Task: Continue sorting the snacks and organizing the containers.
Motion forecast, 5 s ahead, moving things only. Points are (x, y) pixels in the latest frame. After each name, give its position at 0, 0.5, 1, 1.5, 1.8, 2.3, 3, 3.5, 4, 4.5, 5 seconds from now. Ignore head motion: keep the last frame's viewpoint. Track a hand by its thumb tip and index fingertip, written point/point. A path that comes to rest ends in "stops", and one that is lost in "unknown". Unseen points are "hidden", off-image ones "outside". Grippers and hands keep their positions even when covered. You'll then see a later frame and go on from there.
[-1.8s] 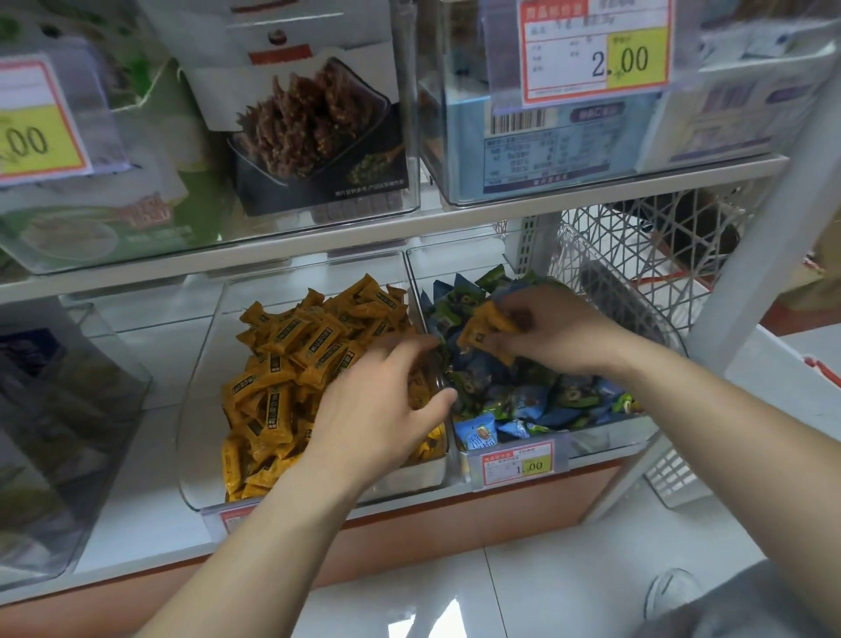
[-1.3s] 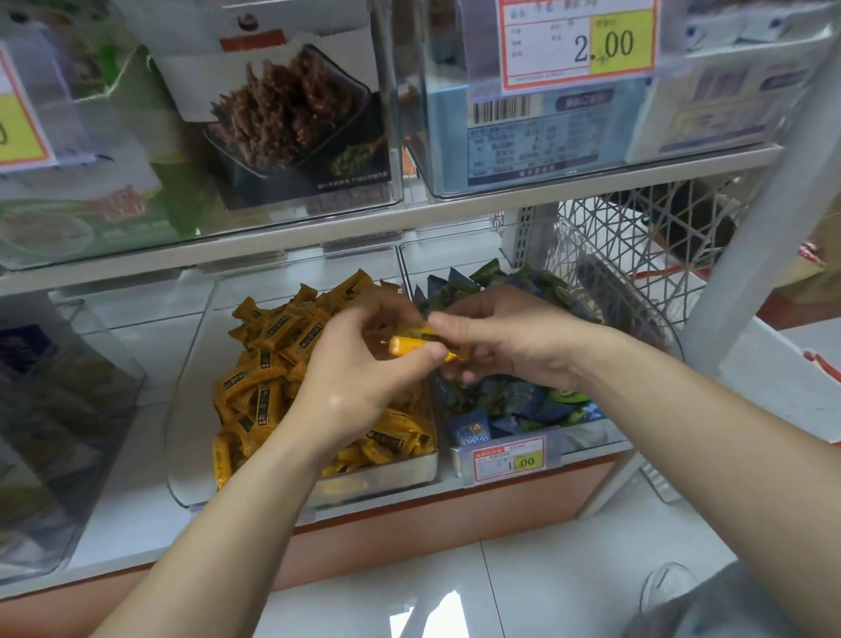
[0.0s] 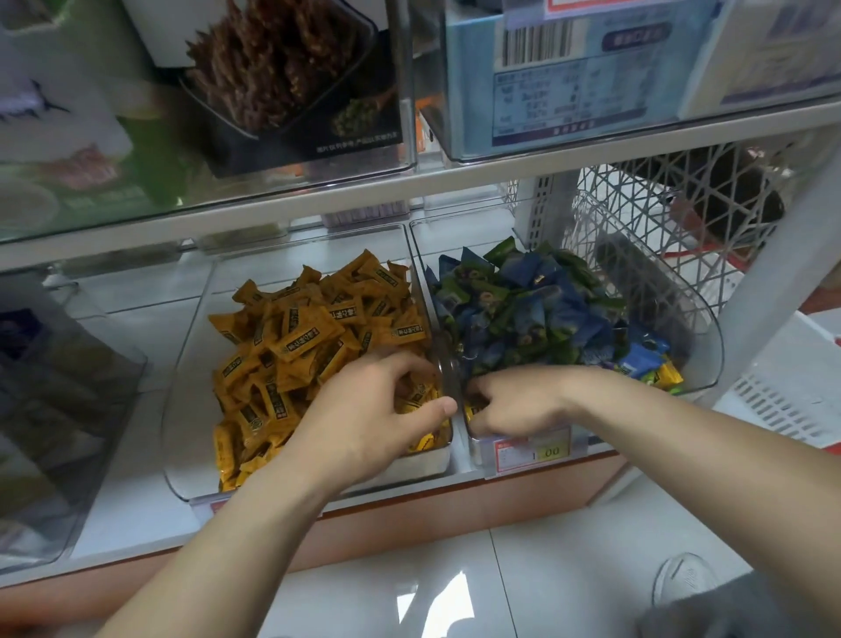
yellow wrapped candy: hidden hidden (479, 393) (507, 329) (501, 326) (481, 317) (368, 328) hidden hidden hidden hidden
yellow wrapped candy: hidden hidden hidden (570, 434) (570, 434) (570, 434) (570, 434) (512, 426) (468, 421) (503, 416) hidden
left hand: (455, 399)/(439, 365) (459, 394)/(440, 361) (452, 379)/(431, 339) (534, 349)/(495, 272) (527, 322)/(510, 297) (502, 317)/(488, 294) (393, 331)/(378, 289) (466, 410)/(434, 322) (463, 412)/(433, 325) (464, 412)/(434, 326) (521, 378)/(490, 289)
right hand: (462, 427)/(464, 415) (466, 436)/(463, 440) (463, 388)/(471, 393) (490, 292)/(470, 299) (507, 283)/(461, 309) (502, 269)/(460, 307) (512, 428)/(515, 423) (458, 405)/(452, 384) (454, 423)/(442, 380) (462, 427)/(463, 414) (478, 334)/(482, 309)

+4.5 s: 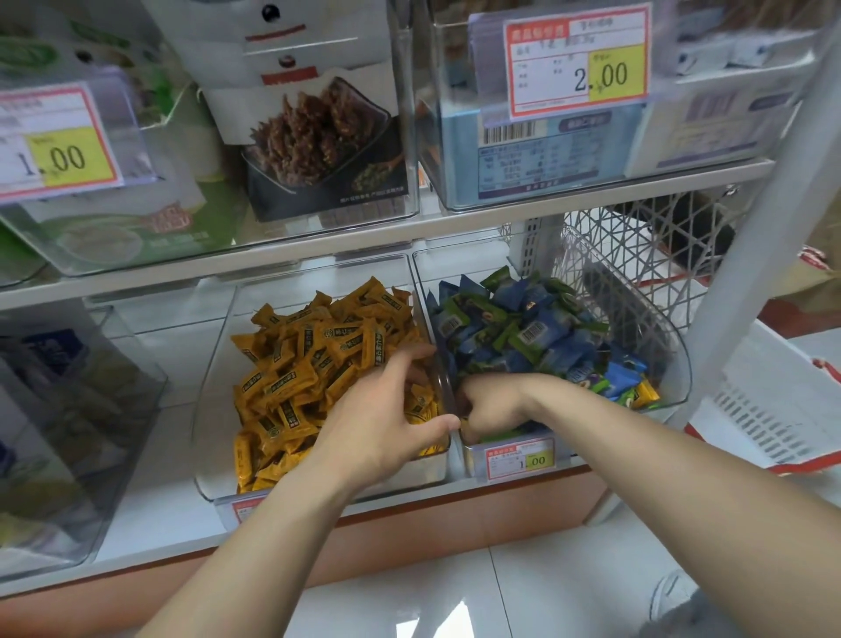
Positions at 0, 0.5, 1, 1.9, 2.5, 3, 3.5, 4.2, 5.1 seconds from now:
yellow wrapped candy: (479, 398) (525, 361) hidden hidden hidden hidden hidden hidden hidden
left hand: (460, 420)/(433, 344) (508, 386)/(480, 311) (392, 357)/(365, 326) (590, 383)/(579, 358) (597, 385)/(599, 378) (526, 374)/(529, 360) (567, 379)/(546, 369) (588, 421)/(574, 430) (567, 442)/(559, 397)
right hand: (460, 437)/(461, 426) (471, 350)/(475, 329) (743, 339)/(772, 336) (669, 374)/(690, 338) (668, 374)/(693, 342) (719, 387)/(722, 353) (619, 362)/(601, 349) (583, 389)/(552, 368) (583, 406)/(586, 407)

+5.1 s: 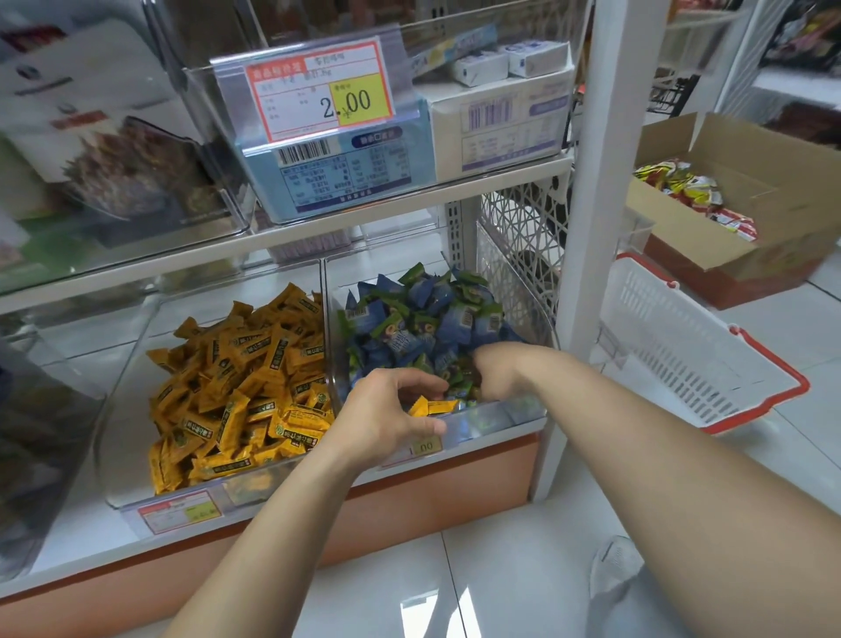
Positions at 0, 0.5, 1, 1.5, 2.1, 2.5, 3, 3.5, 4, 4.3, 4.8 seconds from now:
yellow wrapped candy: (434, 406) (421, 386) (416, 363) (472, 374) hidden hidden hidden hidden hidden hidden hidden
bunch of yellow wrapped candies: hidden (472, 395) (464, 351) (491, 340) (618, 358) (597, 363) (532, 347) (566, 357) (541, 367) (540, 366) (522, 337)
yellow wrapped candy: (537, 371) (537, 371) (537, 371) (537, 371) (537, 371) (539, 370) (509, 354) (545, 361) (524, 372) (523, 371) (504, 332)
left hand: (450, 425)/(446, 384) (433, 381)/(429, 371) (418, 376)/(420, 350) (477, 382)/(475, 354) (526, 363)/(534, 350) (539, 363)/(530, 364) (491, 341)/(491, 348) (473, 358)/(480, 351) (487, 378)/(478, 363) (481, 383)/(475, 370) (455, 313)/(452, 302)
right hand: (485, 390)/(489, 390) (484, 390)/(480, 387) (455, 350)/(450, 347) (462, 344)/(466, 346) (600, 368)/(588, 345) (579, 373)/(567, 353) (502, 362)/(503, 327) (542, 375)/(544, 337) (520, 384)/(521, 353) (521, 385)/(523, 355) (500, 344)/(510, 321)

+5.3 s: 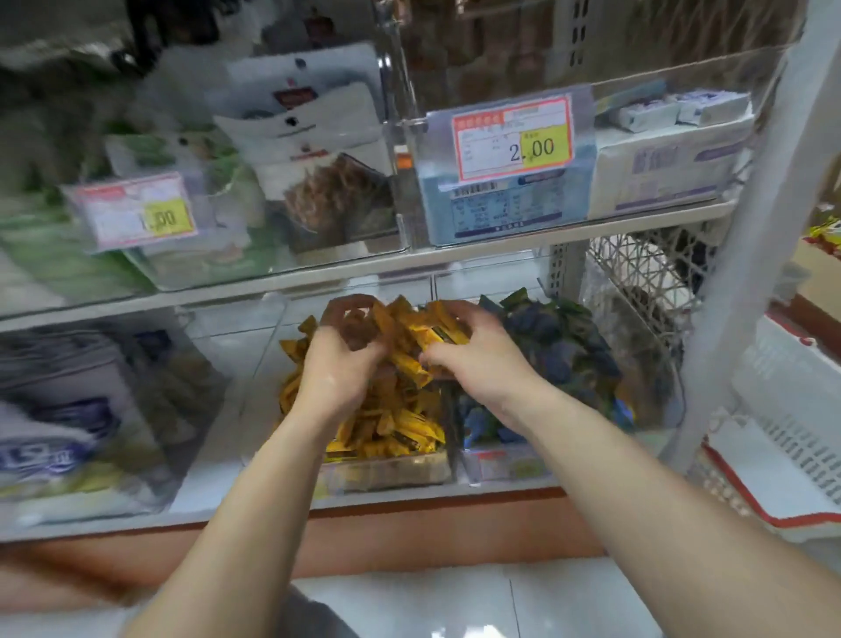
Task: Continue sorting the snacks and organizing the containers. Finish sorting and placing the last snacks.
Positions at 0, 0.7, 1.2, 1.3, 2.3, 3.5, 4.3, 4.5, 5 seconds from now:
bunch of yellow wrapped candies: (440, 333) (370, 335) hidden hidden hidden hidden hidden hidden hidden
pair of yellow wrapped candies: (392, 342) (334, 349) hidden hidden hidden hidden hidden hidden hidden
left hand: (394, 335)/(383, 305) (345, 362)/(341, 329) (324, 393)/(306, 356) (324, 390)/(305, 357) (551, 369)/(539, 319) (554, 415)/(552, 400) (559, 420)/(552, 405) (557, 419)/(547, 405) (555, 420)/(538, 409)
right hand: (420, 355)/(422, 321) (360, 347)/(364, 305) (332, 353)/(333, 333) (333, 349)/(337, 332) (547, 426)/(543, 404) (561, 364)/(547, 362) (518, 371)/(522, 385) (536, 361)/(542, 370) (526, 369)/(523, 379)

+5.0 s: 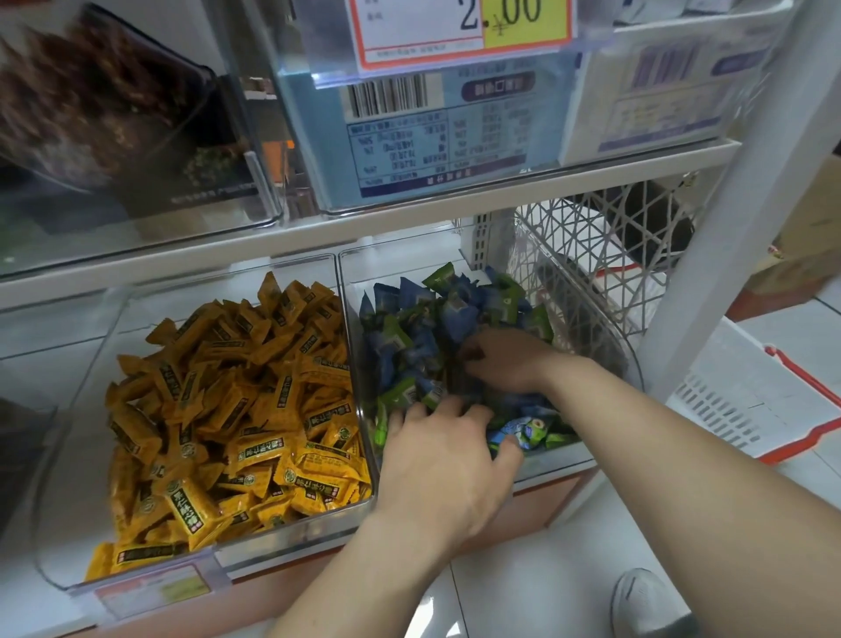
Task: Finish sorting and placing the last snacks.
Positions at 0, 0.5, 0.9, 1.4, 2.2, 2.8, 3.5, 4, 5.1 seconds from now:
yellow wrapped candy: hidden hidden (430, 349) (468, 308) (343, 296) hidden hidden hidden hidden
green snack packet: hidden hidden hidden hidden hidden hidden (420, 360) (471, 351) hidden
left hand: (509, 433)/(482, 414) (510, 434)/(488, 412) (507, 434)/(490, 410) (507, 411)/(495, 375) (369, 313)/(353, 267) (397, 368)/(373, 315) (389, 368)/(374, 322) (452, 365)/(429, 314) (449, 381)/(419, 386)
right hand: (463, 363)/(458, 373) (441, 375)/(434, 378) (431, 372)/(422, 366) (459, 307)/(471, 305) (422, 297)/(425, 318) (427, 355)/(442, 366) (427, 367)/(423, 359) (463, 331)/(458, 322) (493, 331)/(487, 333)

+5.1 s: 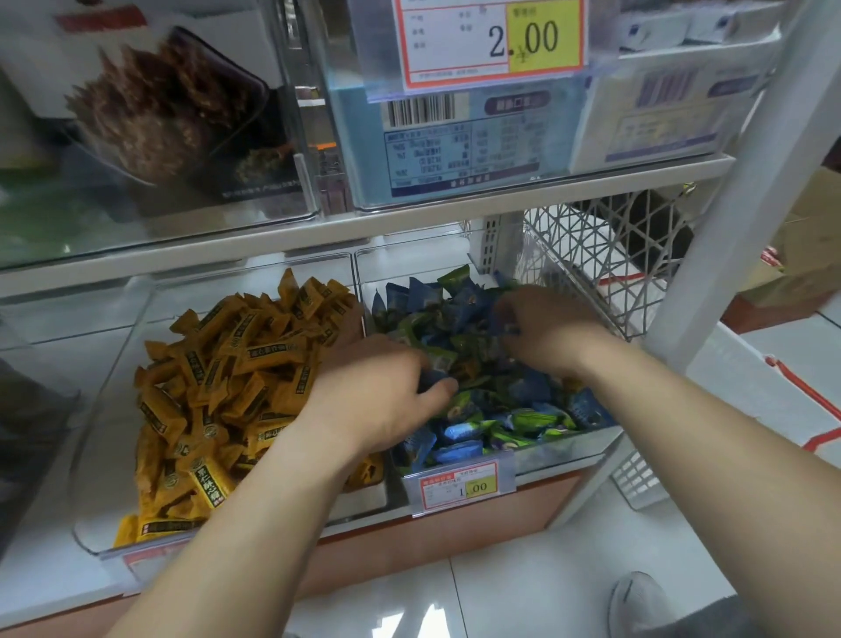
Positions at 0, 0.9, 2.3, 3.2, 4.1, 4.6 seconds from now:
left hand: (459, 374)/(429, 379) (463, 388)/(436, 390) (452, 379)/(442, 374) (489, 320)/(470, 301) (392, 365)/(376, 309) (398, 364)/(381, 304)
right hand: (500, 331)/(494, 332) (462, 363)/(456, 331) (459, 378)/(455, 374) (473, 295)/(485, 294) (385, 382)/(387, 375) (431, 339)/(436, 341)

